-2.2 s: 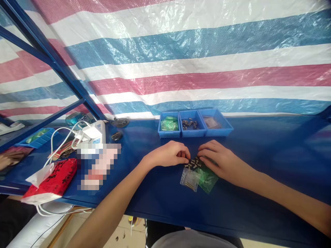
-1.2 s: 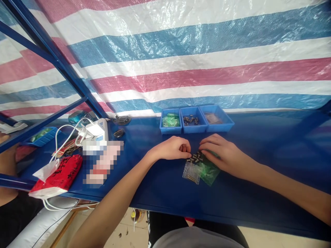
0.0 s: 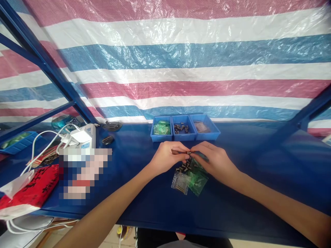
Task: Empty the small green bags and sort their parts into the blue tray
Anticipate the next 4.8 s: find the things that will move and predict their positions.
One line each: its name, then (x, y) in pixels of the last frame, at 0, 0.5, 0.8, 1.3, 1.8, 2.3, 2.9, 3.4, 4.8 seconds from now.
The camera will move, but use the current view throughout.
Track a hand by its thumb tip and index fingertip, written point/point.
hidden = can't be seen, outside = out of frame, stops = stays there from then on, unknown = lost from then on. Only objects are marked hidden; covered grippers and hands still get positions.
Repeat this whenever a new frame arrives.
left hand: (191, 157)/(190, 153) (190, 156)/(191, 155) (191, 157)/(193, 156) (192, 153)/(191, 157) (189, 155)/(194, 150) (190, 152)/(192, 152) (184, 143)/(185, 148) (181, 151)/(183, 151) (183, 160)/(182, 161)
right hand: (194, 154)/(191, 154) (196, 156)/(192, 156) (196, 157)/(193, 159) (196, 157)/(194, 156) (195, 154)/(192, 156) (195, 156)/(191, 155) (192, 143)/(190, 142) (198, 155)/(191, 152) (194, 162)/(190, 161)

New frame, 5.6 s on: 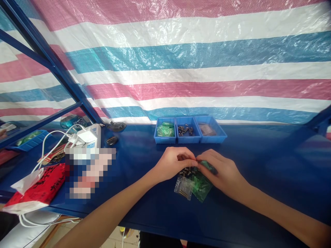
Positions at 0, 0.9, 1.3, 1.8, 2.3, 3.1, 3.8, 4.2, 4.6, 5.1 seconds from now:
small green plastic bag: (205, 169) (205, 169) (205, 169) (205, 169) (205, 169) (205, 169) (205, 169) (205, 169) (205, 169) (207, 162)
left hand: (201, 163)/(196, 163) (199, 164)/(199, 160) (200, 158)/(199, 157) (197, 158)/(197, 162) (202, 167)/(196, 161) (180, 146)/(181, 144) (188, 158)/(192, 156) (188, 158)/(190, 158) (192, 162)/(194, 159) (196, 170)/(197, 170)
right hand: (200, 164)/(196, 162) (201, 159)/(198, 163) (198, 161)/(196, 161) (204, 159)/(198, 157) (199, 164)/(191, 163) (190, 134)/(190, 130) (200, 165)/(196, 157) (204, 162)/(203, 156) (204, 162)/(202, 156) (202, 158)/(200, 157)

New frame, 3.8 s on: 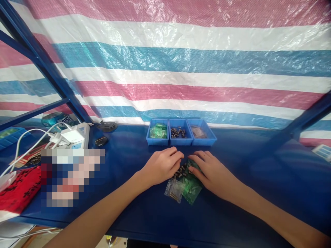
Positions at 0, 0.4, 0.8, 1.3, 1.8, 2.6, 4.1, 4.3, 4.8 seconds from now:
small green plastic bag: (194, 168) (194, 168) (194, 168) (195, 163) (194, 163) (191, 162) (186, 166) (188, 160) (191, 156)
left hand: (180, 160)/(183, 158) (180, 160)/(182, 160) (183, 165)/(186, 161) (187, 172)/(188, 172) (188, 171)/(190, 161) (190, 172)/(189, 151) (175, 161)/(180, 167) (179, 160)/(185, 155) (181, 160)/(191, 153)
right hand: (191, 167)/(187, 159) (195, 164)/(194, 158) (195, 164)/(193, 158) (193, 160)/(191, 159) (193, 158)/(191, 153) (198, 154)/(193, 151) (190, 173)/(195, 179) (191, 164)/(199, 174) (195, 156)/(195, 165)

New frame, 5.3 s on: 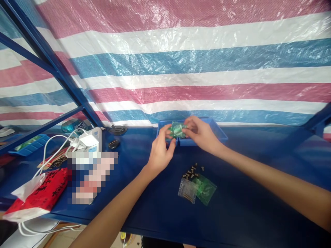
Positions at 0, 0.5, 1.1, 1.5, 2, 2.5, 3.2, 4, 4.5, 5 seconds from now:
small green plastic bag: (177, 130) (167, 131) stops
left hand: (173, 140)/(171, 125) (166, 136)/(166, 129) (169, 138)/(170, 131) (190, 159)/(195, 158) (185, 156)/(190, 155) (190, 159)/(193, 158) (189, 158)/(193, 157) (197, 164)/(194, 162) (199, 163)/(203, 163) (200, 163)/(206, 159)
right hand: (183, 130)/(185, 126) (170, 126)/(168, 127) (189, 137)/(184, 139) (204, 170)/(201, 167) (204, 165)/(205, 165) (205, 161)/(198, 159) (206, 161)/(201, 159) (201, 163)/(197, 164) (201, 161)/(199, 165) (202, 157)/(201, 165)

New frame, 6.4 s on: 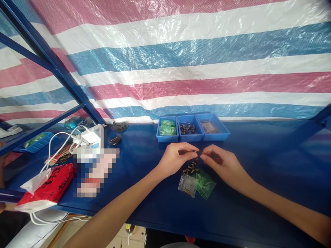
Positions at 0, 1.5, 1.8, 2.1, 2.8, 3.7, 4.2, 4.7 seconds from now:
left hand: (200, 154)/(200, 152) (188, 152)/(189, 145) (188, 153)/(189, 148) (185, 149)/(186, 149) (188, 153)/(192, 147) (190, 155)/(194, 153) (190, 155)/(194, 153) (199, 163)/(195, 158)
right hand: (201, 155)/(202, 159) (205, 161)/(196, 155) (205, 163)/(195, 157) (204, 162)/(194, 158) (201, 161)/(197, 161) (205, 158)/(199, 156) (206, 155)/(199, 154) (202, 157)/(201, 158)

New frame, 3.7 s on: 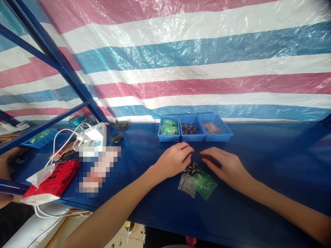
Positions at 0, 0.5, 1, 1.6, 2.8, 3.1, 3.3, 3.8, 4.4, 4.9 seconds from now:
left hand: (191, 155)/(196, 153) (191, 155)/(195, 153) (200, 163)/(196, 159) (201, 159)/(200, 157) (193, 160)/(194, 156) (195, 159)/(196, 159) (195, 157)/(196, 159) (193, 155)/(195, 157) (200, 158)/(198, 158) (202, 160)/(202, 155)
right hand: (206, 158)/(200, 156) (208, 156)/(201, 154) (204, 157)/(202, 158) (204, 157)/(201, 158) (208, 164)/(203, 165) (211, 166)/(204, 170) (209, 165)/(202, 169) (205, 158)/(200, 162) (204, 158)/(202, 159) (203, 155)/(202, 149)

